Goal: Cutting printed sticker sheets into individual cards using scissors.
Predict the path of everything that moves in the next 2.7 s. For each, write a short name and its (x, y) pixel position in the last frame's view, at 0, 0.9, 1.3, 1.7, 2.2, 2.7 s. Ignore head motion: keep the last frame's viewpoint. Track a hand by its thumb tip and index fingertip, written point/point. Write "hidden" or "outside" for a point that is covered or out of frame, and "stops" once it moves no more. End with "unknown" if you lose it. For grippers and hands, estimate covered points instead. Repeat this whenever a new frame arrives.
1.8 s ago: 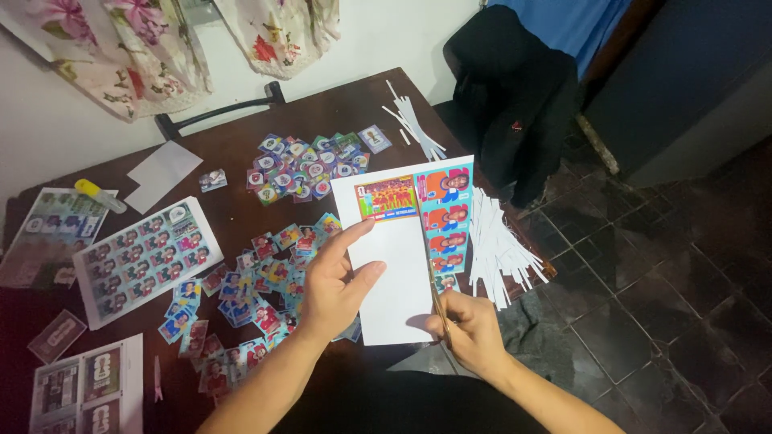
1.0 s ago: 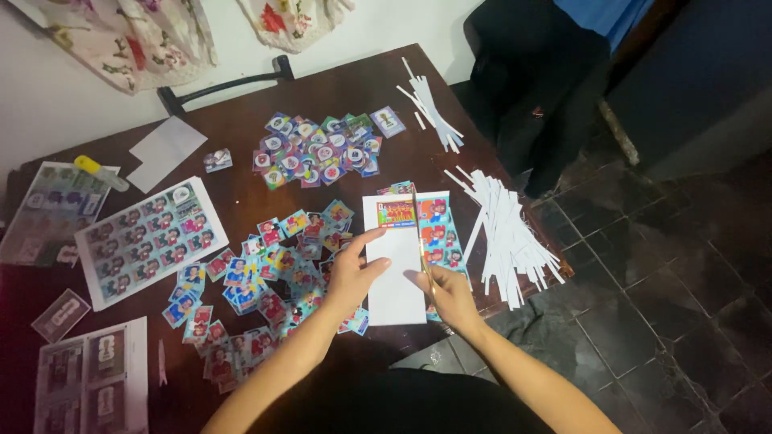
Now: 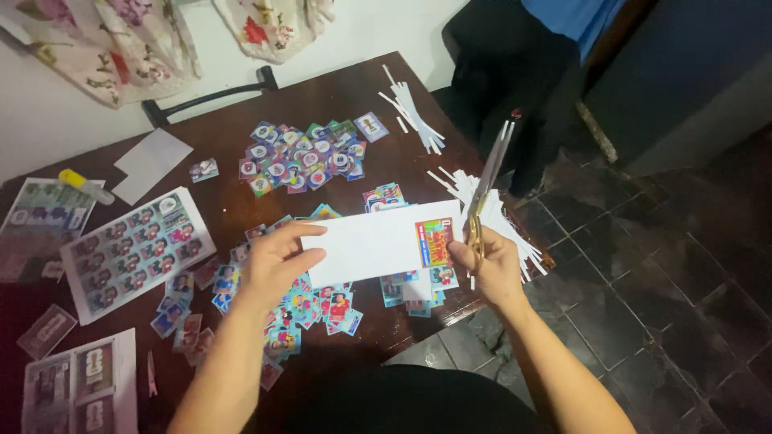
gold-handled scissors: (478, 207) (443, 270) (445, 272) (448, 273) (447, 273) (438, 266)
blank white paper rectangle: (362, 247) (362, 222) (363, 225) (365, 225) (364, 224) (365, 241)
red team-photo sticker with white border: (437, 241) (453, 205) (458, 210) (461, 210) (456, 206) (449, 225)
left hand: (326, 262)/(331, 240) (334, 237)/(330, 211) (337, 241)/(333, 215) (339, 243)/(334, 215) (337, 241)/(333, 216) (338, 257)/(334, 232)
right hand: (454, 245)/(455, 253) (448, 322)/(447, 320) (451, 327)/(449, 323) (451, 328)/(454, 327) (445, 321)/(453, 327) (443, 320)/(447, 326)

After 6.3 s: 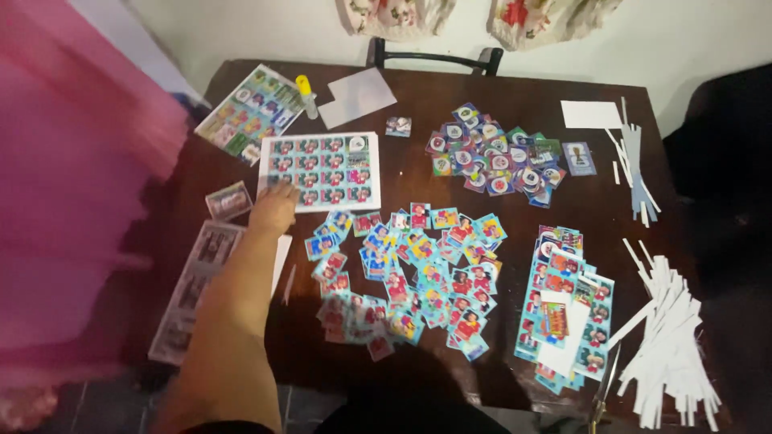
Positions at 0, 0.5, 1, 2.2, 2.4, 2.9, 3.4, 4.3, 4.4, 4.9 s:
gold-handled scissors: hidden hidden (569, 401) (543, 409) (544, 407) (548, 356) (606, 330) outside outside outside
sheet of green-shirted player stickers: (320, 172) (327, 172) (328, 165) (323, 178) (323, 175) (326, 122) (491, 260) (655, 281) (684, 275) (729, 256)
left hand: (290, 200)/(294, 190) (297, 219)/(305, 191) (290, 183)/(291, 183) (294, 214)/(292, 207) (294, 211)/(291, 203) (284, 132)/(287, 130) (424, 276)/(433, 277) (543, 287)/(555, 256) (558, 283)/(568, 247) (582, 265)/(596, 232)

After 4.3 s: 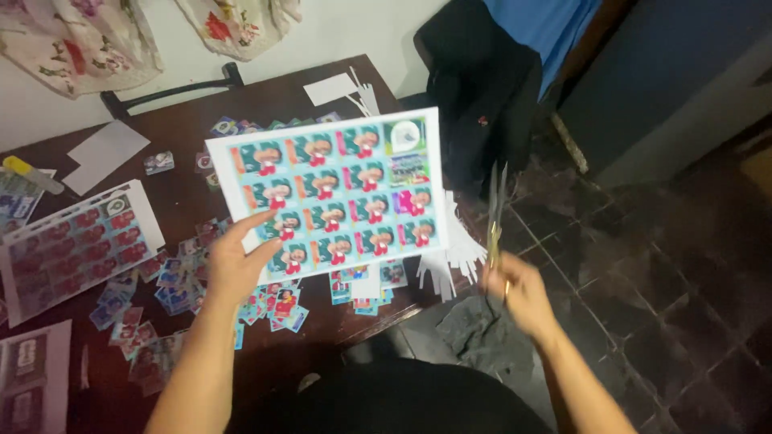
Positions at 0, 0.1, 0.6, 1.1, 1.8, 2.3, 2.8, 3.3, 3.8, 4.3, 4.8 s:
gold-handled scissors: (495, 231) (482, 275) (481, 293) (468, 287) (463, 280) (463, 279) (462, 281) (461, 287) (456, 276) stops
sheet of green-shirted player stickers: (332, 197) (339, 183) (350, 157) (347, 157) (350, 166) (349, 165) (348, 163) (346, 165) (342, 184) (348, 206) (343, 202)
thin white paper strip: hidden hidden hidden hidden hidden hidden (474, 167) (472, 168) (459, 187) (457, 210) (459, 208)
left hand: (284, 244)/(277, 215) (286, 235)/(278, 204) (290, 211)/(285, 182) (285, 209)/(281, 177) (287, 214)/(284, 183) (286, 215)/(283, 183) (283, 215)/(280, 182) (281, 215)/(278, 183) (275, 225)/(274, 192) (282, 248)/(284, 213) (277, 244)/(277, 212)
right hand: (484, 279)/(485, 281) (479, 317)/(479, 320) (474, 336)/(473, 331) (458, 331)/(463, 329) (456, 328)/(456, 326) (460, 330)/(458, 328) (455, 331)/(457, 338) (451, 331)/(456, 338) (468, 325)/(458, 333) (446, 315)/(444, 321) (441, 313)/(444, 321)

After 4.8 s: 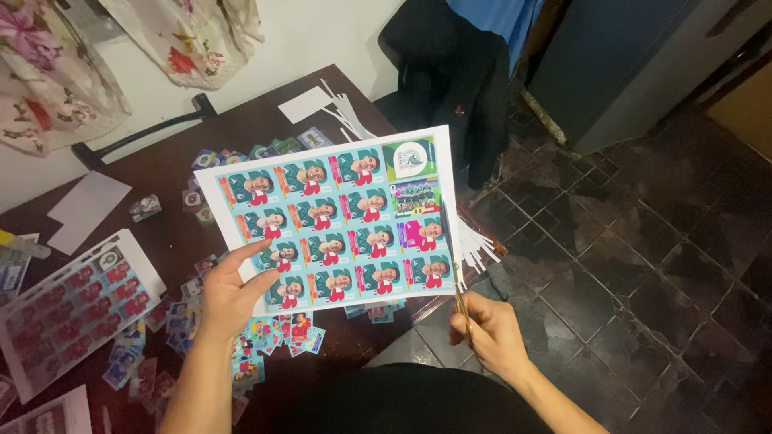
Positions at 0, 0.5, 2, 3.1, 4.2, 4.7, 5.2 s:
gold-handled scissors: (456, 280) (451, 278) (453, 262) (434, 240) (512, 172) (464, 296) (461, 287)
sheet of green-shirted player stickers: (334, 222) (335, 230) (348, 250) (358, 245) (391, 191) (365, 150) (365, 155)
thin white paper strip: (451, 207) (445, 215) (451, 230) (433, 233) hidden hidden hidden
left hand: (275, 276)/(270, 243) (276, 278)/(271, 247) (288, 292)/(287, 263) (318, 281)/(316, 255) (362, 273)/(361, 243) (342, 232)/(331, 196) (342, 237)/(330, 202)
right hand: (451, 318)/(455, 324) (449, 311)/(453, 320) (442, 295)/(448, 308) (432, 256)/(438, 267) (472, 215)/(483, 210) (464, 337)/(462, 336) (461, 328)/(460, 327)

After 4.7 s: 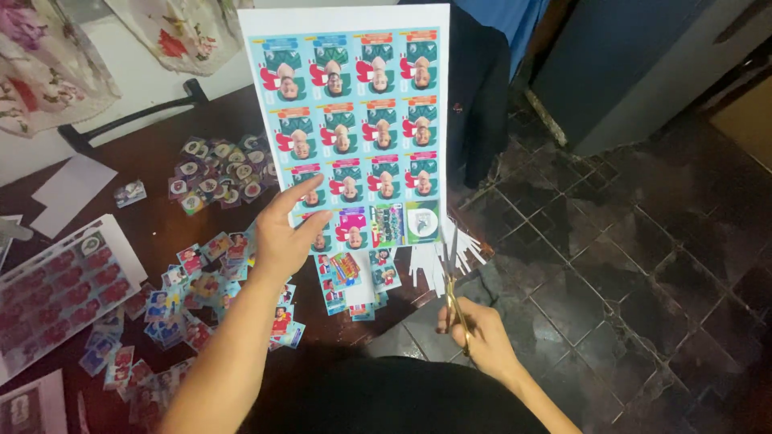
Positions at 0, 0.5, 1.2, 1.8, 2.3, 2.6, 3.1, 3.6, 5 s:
gold-handled scissors: (450, 285) (447, 275) (449, 274) (445, 275) (440, 269) (443, 272) (446, 275) (445, 268) (455, 252)
sheet of green-shirted player stickers: (353, 133) (352, 137) (344, 137) (342, 143) (356, 179) (350, 178) (348, 176) (354, 185) (379, 227)
thin white paper strip: hidden hidden (445, 126) (437, 130) (436, 171) (442, 165) (443, 163) (449, 176) (464, 218)
left hand: (328, 215)/(317, 178) (327, 220)/(317, 183) (323, 222)/(311, 186) (320, 226)/(308, 189) (321, 247)/(315, 209) (322, 253)/(313, 218) (323, 254)/(314, 220) (324, 257)/(314, 223) (336, 287)/(334, 255)
right hand: (448, 325)/(447, 324) (445, 315)/(445, 315) (443, 321)/(446, 323) (443, 322)/(447, 325) (441, 309)/(441, 314) (439, 311)/(441, 312) (435, 311)/(443, 316) (438, 307)/(442, 311) (447, 285)/(439, 283)

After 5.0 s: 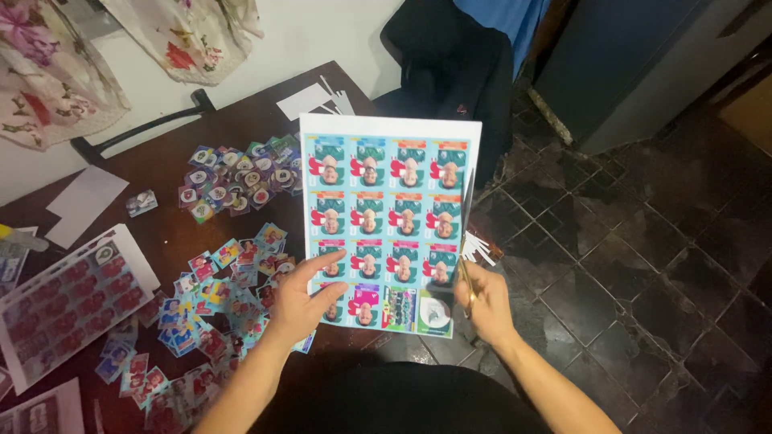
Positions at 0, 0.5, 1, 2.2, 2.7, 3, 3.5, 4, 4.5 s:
gold-handled scissors: (462, 251) (465, 250) (462, 246) (461, 170) (515, 123) (536, 144) (485, 292) (475, 282) (475, 282)
sheet of green-shirted player stickers: (386, 227) (393, 234) (386, 233) (360, 214) (396, 184) (387, 176) (348, 177) (352, 184) (352, 185)
left hand: (344, 287)/(342, 255) (348, 290)/(347, 258) (347, 288)/(347, 257) (313, 263)/(323, 240) (295, 213)/(311, 200) (318, 257)/(317, 238) (295, 246)/(288, 220) (296, 255)/(290, 229) (295, 256)/(289, 230)
right hand: (455, 284)/(447, 282) (454, 278)/(452, 281) (448, 270)/(443, 276) (444, 212)/(464, 201) (483, 180)/(491, 171) (491, 190)/(495, 171) (482, 341)/(481, 330) (474, 329)/(472, 326) (480, 336)/(476, 330)

